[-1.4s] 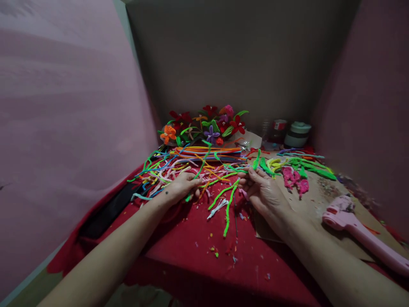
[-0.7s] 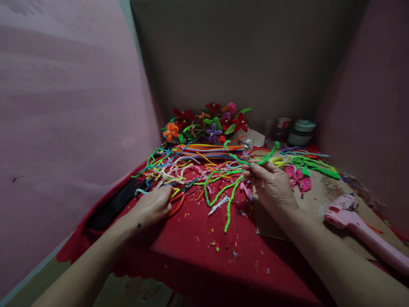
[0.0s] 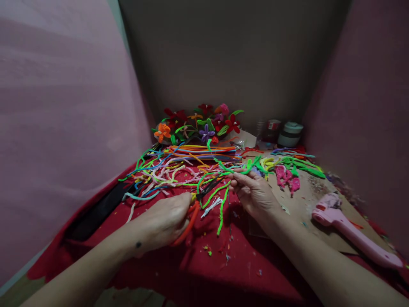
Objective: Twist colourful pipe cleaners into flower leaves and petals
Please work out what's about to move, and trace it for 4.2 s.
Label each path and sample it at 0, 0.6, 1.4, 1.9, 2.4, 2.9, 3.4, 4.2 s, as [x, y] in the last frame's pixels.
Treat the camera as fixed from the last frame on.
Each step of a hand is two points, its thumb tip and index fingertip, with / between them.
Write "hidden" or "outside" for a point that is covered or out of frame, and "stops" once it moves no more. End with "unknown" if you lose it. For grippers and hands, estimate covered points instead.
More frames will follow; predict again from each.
scissors with red and yellow handles: [195, 205] [200, 203] [187, 194] [180, 190] [173, 191] stops
long green pipe cleaner: [235, 171] [235, 180] outside [194, 186] [195, 172] [181, 176] [180, 184] [178, 188]
right hand: [235, 174]/[237, 172] [226, 184]/[227, 183] outside [199, 193]/[194, 193] [197, 186]/[189, 183] [192, 199]/[187, 193] [187, 203]/[189, 203] [189, 207]/[190, 215]

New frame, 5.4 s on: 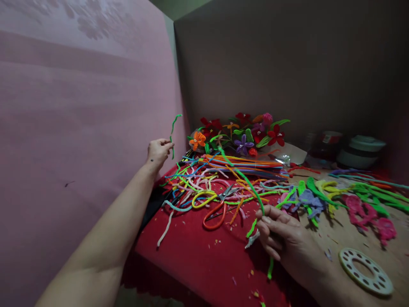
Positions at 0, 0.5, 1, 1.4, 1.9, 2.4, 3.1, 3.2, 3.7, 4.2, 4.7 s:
long green pipe cleaner: [248, 182] [263, 176] [268, 175] [269, 184] [274, 192] [276, 192] [286, 178] [288, 176] [279, 178] [278, 192] [274, 195]
short green pipe cleaner piece: [172, 136] [178, 162] [174, 143] [237, 163] [223, 153] [245, 204] [255, 173] [256, 172] [252, 184] [252, 206] [261, 230]
left hand: [174, 145]/[173, 145] [183, 162]/[178, 163] [175, 150]/[174, 152] [236, 178]/[234, 181] [221, 168]/[218, 175] [243, 211]/[248, 194] [268, 175]/[270, 181] [271, 178]/[273, 178] [258, 176]/[255, 179] [264, 180]/[262, 182] [272, 189]/[270, 195]
right hand: [260, 218]/[259, 215] [272, 206]/[266, 212] [269, 205]/[262, 210] [270, 205]/[261, 200] [276, 202]/[267, 204] [274, 201]/[267, 201] [286, 191]/[276, 192] [288, 190]/[278, 192] [283, 196]/[275, 192] [281, 203]/[276, 204] [276, 207]/[267, 204]

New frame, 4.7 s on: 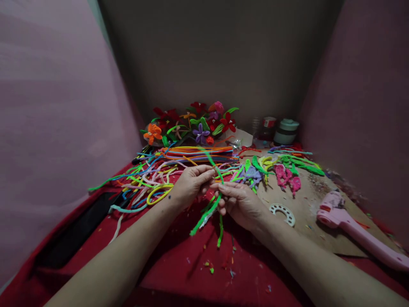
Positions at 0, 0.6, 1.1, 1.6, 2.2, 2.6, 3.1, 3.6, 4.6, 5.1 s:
long green pipe cleaner: [219, 177] [233, 176] [230, 186] [227, 178] [222, 180] [218, 180] [216, 180] [215, 180] [217, 179] [218, 180]
short green pipe cleaner piece: [208, 211] [213, 172] [222, 172] [206, 175] [207, 173] [216, 176] [213, 176] [212, 175] [215, 174] [216, 175]
left hand: [217, 172]/[217, 177] [222, 179]/[224, 179] [223, 181]/[225, 178] [218, 174]/[218, 181] [224, 184]/[219, 186] [224, 184]/[220, 189] [222, 180]/[214, 188] [221, 181]/[215, 183] stops
right hand: [219, 187]/[213, 186] [227, 175]/[224, 175] [225, 180]/[226, 188] [223, 181]/[223, 181] [219, 189]/[221, 196] [220, 196]/[218, 200] [214, 193]/[219, 199] [218, 190]/[218, 193] stops

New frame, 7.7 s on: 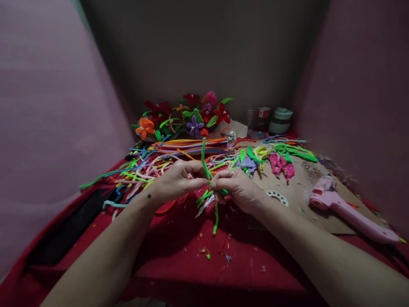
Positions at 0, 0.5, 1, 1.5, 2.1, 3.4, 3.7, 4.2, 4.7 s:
long green pipe cleaner: [210, 177] [206, 175] [213, 170] [210, 169] [211, 179] [217, 173] stops
left hand: [209, 184]/[208, 187] [206, 171]/[208, 172] [211, 174]/[206, 182] [209, 169]/[202, 176] [210, 176]/[204, 183] [220, 180]/[214, 185] [218, 180]/[215, 182] [218, 179]/[216, 182] [216, 172]/[213, 172]
right hand: [212, 187]/[215, 192] [215, 177]/[212, 185] [212, 181]/[212, 189] [210, 177]/[210, 184] [214, 176]/[207, 172] [218, 172]/[223, 177] [217, 175]/[223, 176] [219, 170]/[219, 174] [216, 172]/[220, 181]

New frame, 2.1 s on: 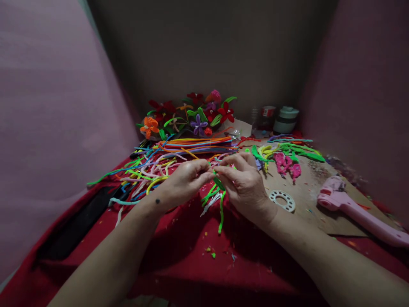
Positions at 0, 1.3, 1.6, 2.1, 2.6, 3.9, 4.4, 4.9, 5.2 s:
long green pipe cleaner: [217, 177] [222, 172] [221, 172] [222, 171] [221, 170] [225, 174] [227, 173] [225, 169] [220, 168]
short green pipe cleaner piece: [217, 179] [220, 173] [219, 172] [220, 172] [220, 171] [223, 175] [225, 175] [223, 169] [219, 168]
left hand: [216, 175]/[210, 182] [225, 179]/[219, 184] [223, 179]/[221, 181] [223, 177]/[221, 180] [221, 170]/[218, 171] [229, 187]/[221, 175] [227, 187]/[224, 180] [225, 176]/[222, 179] [220, 173]/[217, 173]
right hand: [219, 174]/[212, 171] [223, 170]/[228, 175] [223, 174]/[228, 174] [224, 169]/[224, 173] [222, 171]/[225, 179] [224, 168]/[226, 173] [227, 165]/[231, 169] [226, 166]/[224, 171] [220, 175]/[223, 181]

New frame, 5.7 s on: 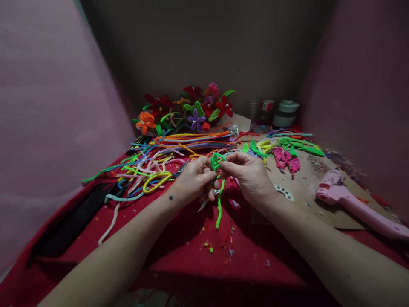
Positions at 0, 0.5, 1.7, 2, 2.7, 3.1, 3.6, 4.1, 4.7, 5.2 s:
long green pipe cleaner: [217, 162] [216, 165] [221, 170] [222, 171] [223, 170] [219, 164] [215, 168] [215, 172] stops
short green pipe cleaner piece: [215, 163] [214, 166] [221, 172] [221, 173] [222, 172] [218, 165] [214, 170] [214, 173] stops
left hand: [222, 174]/[218, 171] [222, 176]/[219, 171] [224, 178]/[228, 177] [220, 176]/[222, 178] [222, 180]/[225, 182] [221, 169]/[217, 172] [216, 169]/[217, 164] [217, 166]/[212, 170] [219, 169]/[211, 173] [219, 168]/[215, 168]
right hand: [221, 162]/[225, 163] [219, 169]/[216, 171] [221, 162]/[220, 168] [223, 160]/[224, 167] [222, 163]/[224, 168] [219, 164]/[220, 171] [212, 170]/[216, 180] [216, 172]/[216, 177] [215, 173]/[217, 177] [211, 177]/[216, 179]

